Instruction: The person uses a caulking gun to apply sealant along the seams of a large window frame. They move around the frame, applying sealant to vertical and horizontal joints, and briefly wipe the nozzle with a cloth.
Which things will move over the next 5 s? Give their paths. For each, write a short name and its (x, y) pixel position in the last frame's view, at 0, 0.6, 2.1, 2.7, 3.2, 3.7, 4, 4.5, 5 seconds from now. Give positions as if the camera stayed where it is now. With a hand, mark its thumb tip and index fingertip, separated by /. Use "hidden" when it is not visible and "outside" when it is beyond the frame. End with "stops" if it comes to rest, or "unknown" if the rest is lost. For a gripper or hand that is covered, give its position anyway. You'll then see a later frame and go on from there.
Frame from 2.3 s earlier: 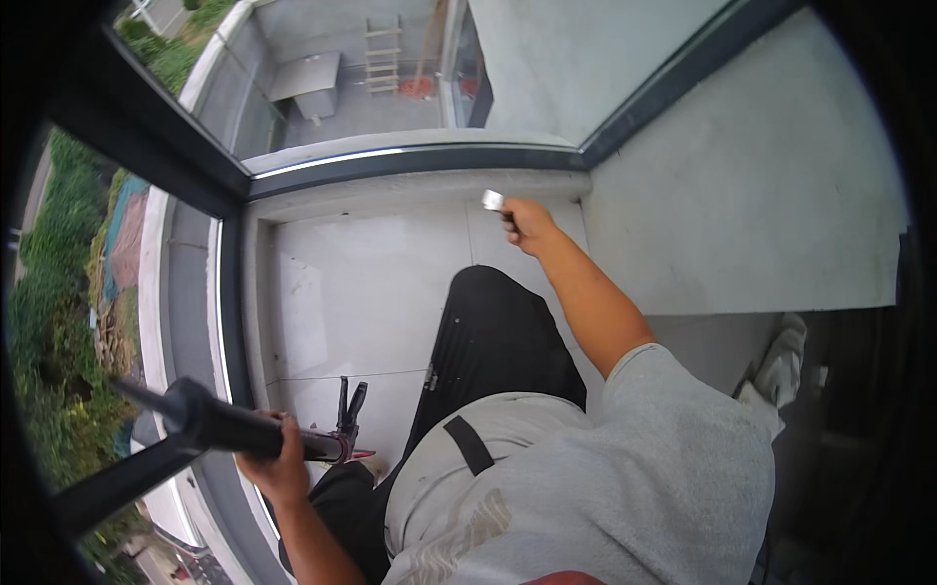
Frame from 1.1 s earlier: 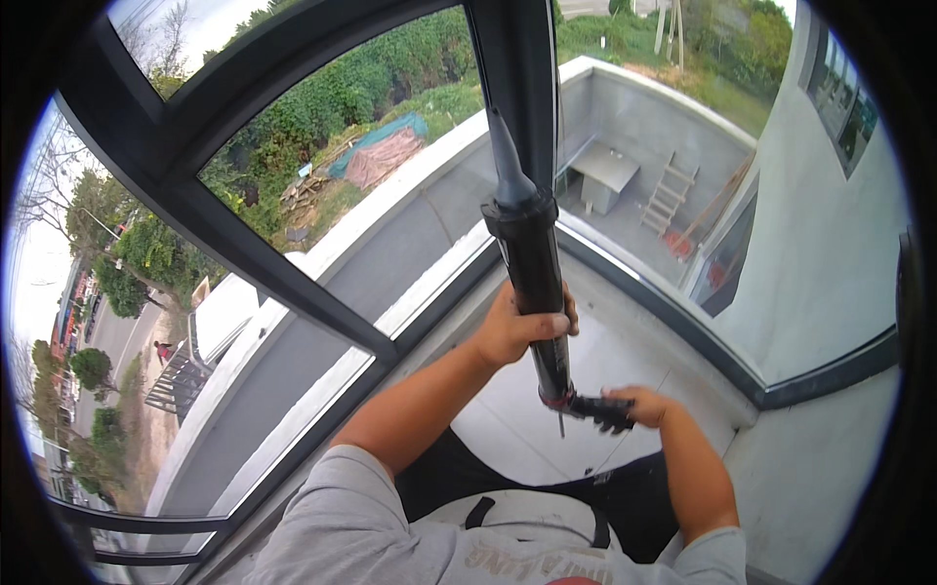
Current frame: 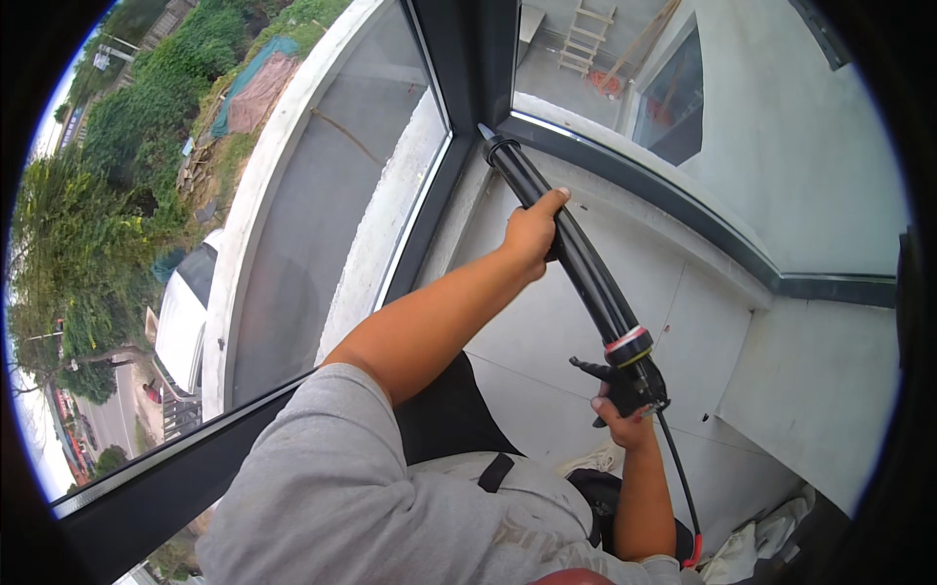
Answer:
black caulking gun: (581, 263) (523, 268) (516, 260) (518, 258) (512, 258) (609, 258) (626, 284) (630, 271) (592, 234)
left hand: (564, 191)/(561, 208) (512, 200)/(507, 212) (505, 192)/(500, 204) (507, 186)/(500, 196) (504, 186)/(494, 192) (614, 226)/(600, 212) (617, 214)/(616, 231) (606, 200)/(606, 217) (576, 175)/(575, 191)
right hand: (596, 402)/(603, 389) (545, 373)/(548, 342) (544, 361)/(546, 352) (533, 382)/(552, 339) (524, 372)/(537, 339) (641, 375)/(658, 347) (650, 436)/(677, 393) (643, 401)/(644, 375) (590, 351)/(593, 315)

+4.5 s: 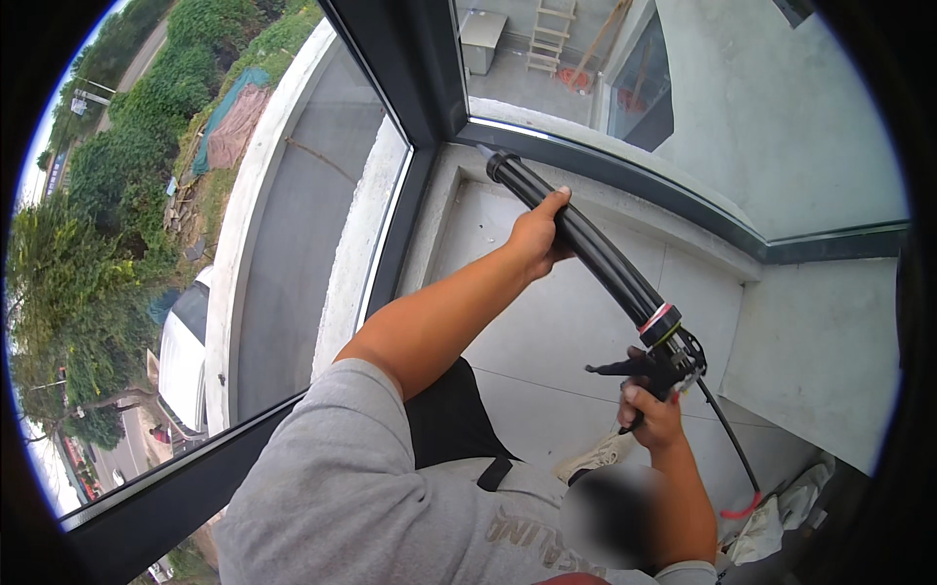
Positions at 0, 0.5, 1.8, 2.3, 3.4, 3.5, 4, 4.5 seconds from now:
black caulking gun: (600, 259) (559, 228) (557, 220) (561, 208) (559, 105) (561, 94) (572, 74) (574, 59)
left hand: (567, 191)/(570, 209) (537, 172)/(539, 188) (532, 163)/(530, 171) (537, 146)/(530, 157) (519, 22)/(506, 37) (520, 10)/(506, 27) outside/(513, 4) outside
right hand: (631, 390)/(630, 364) (571, 347)/(571, 309) (585, 337)/(575, 323) (598, 338)/(579, 342) (623, 352)/(591, 348) (629, 354)/(596, 351) (632, 353)/(599, 349) (638, 345)/(603, 347)

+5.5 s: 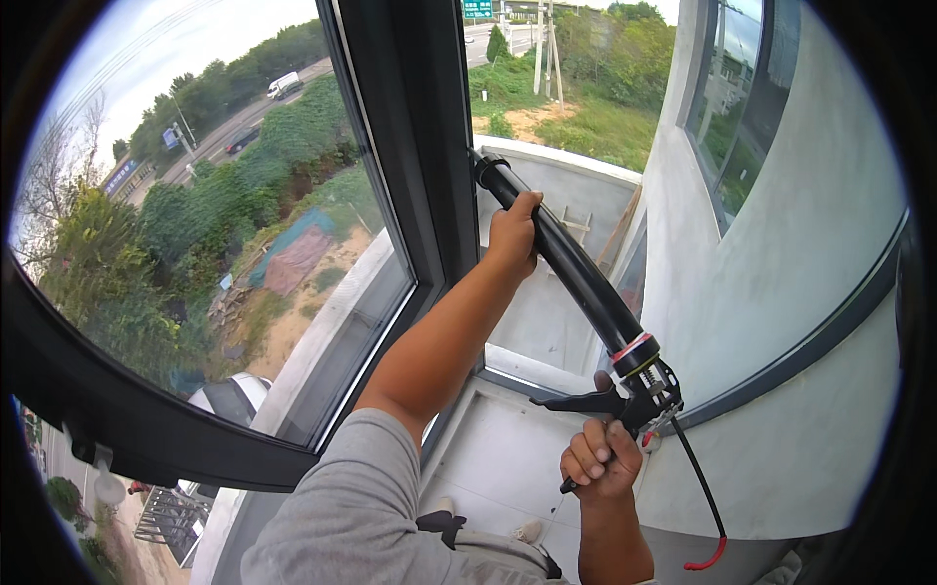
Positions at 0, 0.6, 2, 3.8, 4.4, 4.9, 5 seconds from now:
black caulking gun: (571, 266) (578, 217) hidden outside (647, 56) (647, 66) (645, 70)
left hand: (535, 193)/(538, 207) (538, 145)/(558, 157) unknown
right hand: (623, 424)/(600, 380) (615, 400)/(605, 358) unknown

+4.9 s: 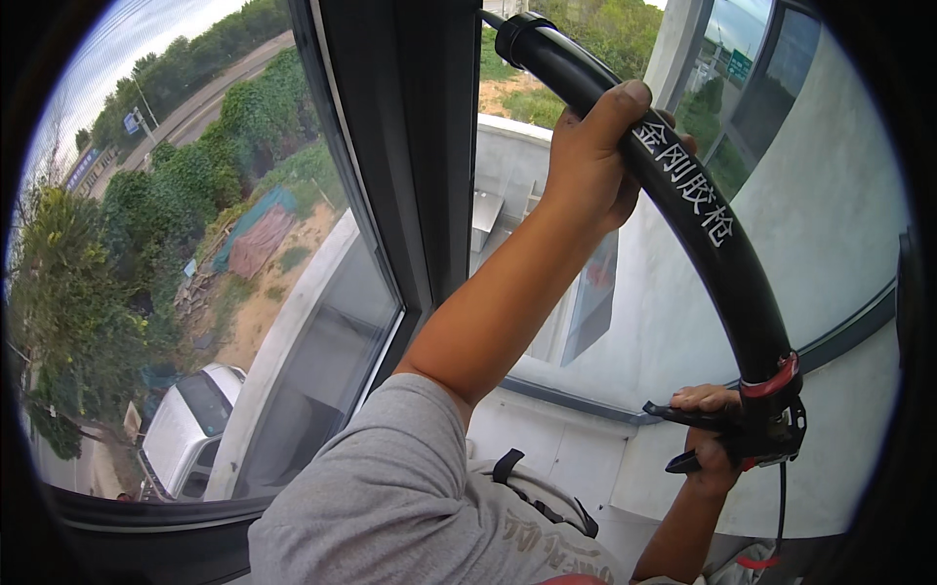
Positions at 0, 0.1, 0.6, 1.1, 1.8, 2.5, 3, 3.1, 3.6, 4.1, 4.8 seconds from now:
black caulking gun: (700, 216) (696, 215) (656, 260) (634, 300) (627, 324) (622, 345) (612, 367) (612, 361) (601, 386) (651, 479) (659, 505)
left hand: (634, 91)/(643, 101) (631, 93)/(642, 107) (611, 157)/(638, 181) (618, 236)/(624, 234) (621, 270)/(617, 264) (612, 279)/(614, 274) (608, 299)/(614, 292) (607, 287)/(613, 279) (567, 332)/(577, 340) (618, 434)/(616, 444) (692, 446)/(670, 457)
right hand: (702, 445)/(710, 395) (702, 439)/(707, 399) (667, 445)/(668, 415) (655, 448)/(653, 432) (649, 457)/(647, 448) (645, 471)/(642, 457) (632, 482)/(630, 467) (632, 483)/(632, 464) (647, 490)/(637, 495) (715, 567)/(703, 576) outside

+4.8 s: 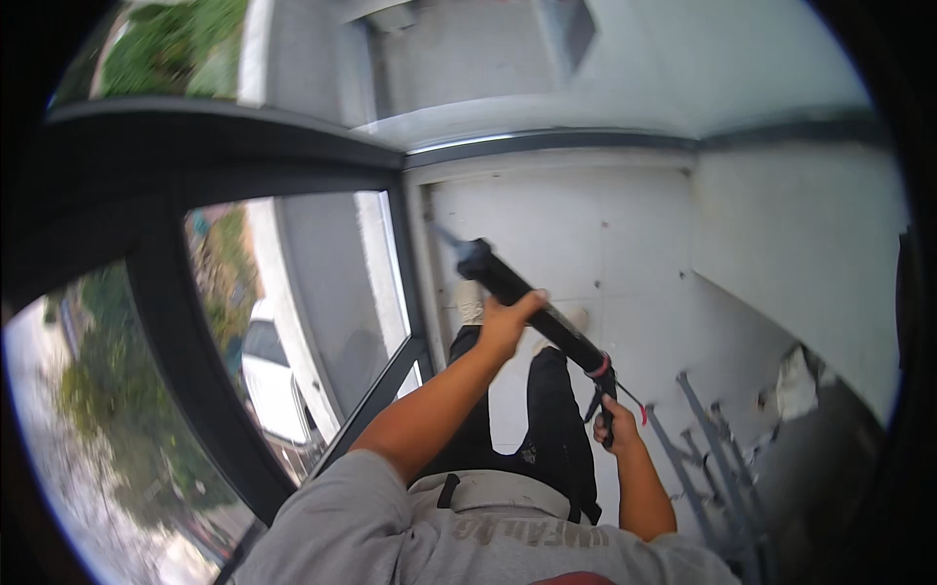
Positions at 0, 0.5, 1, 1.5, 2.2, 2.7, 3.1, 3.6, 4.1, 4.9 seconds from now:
black caulking gun: (550, 322) (533, 328) (551, 355) (672, 450) (708, 499) (803, 480) (853, 436) (881, 390) (855, 374) (816, 359)
left hand: (541, 294)/(532, 296) (476, 272)/(494, 280) (485, 260)/(507, 274) (654, 439)/(644, 438) unknown
right hand: (607, 395)/(602, 407) (584, 432)/(582, 444) (575, 464)/(573, 478) (616, 489)/(611, 502) (659, 528)/(655, 533) (772, 505)/(762, 508) (832, 498)/(826, 492) (840, 413)/(834, 409) (765, 404)/(763, 403) (750, 402)/(750, 398)

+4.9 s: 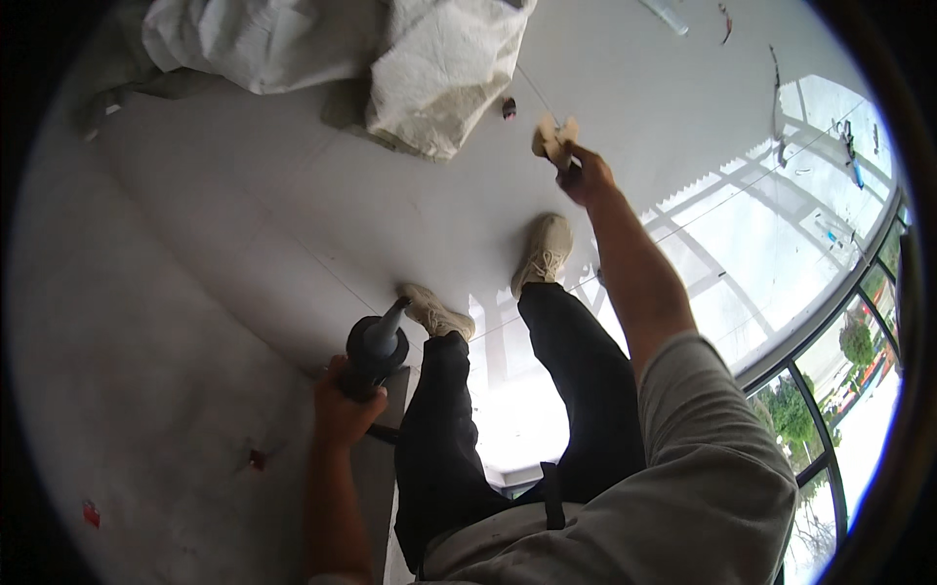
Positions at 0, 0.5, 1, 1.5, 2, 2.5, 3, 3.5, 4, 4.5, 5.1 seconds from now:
black caulking gun: (366, 369) (321, 524) outside outside outside outside outside outside outside outside outside
torn brown cardboard scrap: (553, 140) hidden hidden hidden hidden hidden hidden hidden hidden hidden outside
left hand: (380, 391)/(363, 371) (346, 552)/(308, 522) outside outside outside outside outside outside outside outside outside
right hand: (574, 144)/(565, 146) (793, 398)/(777, 325) unknown

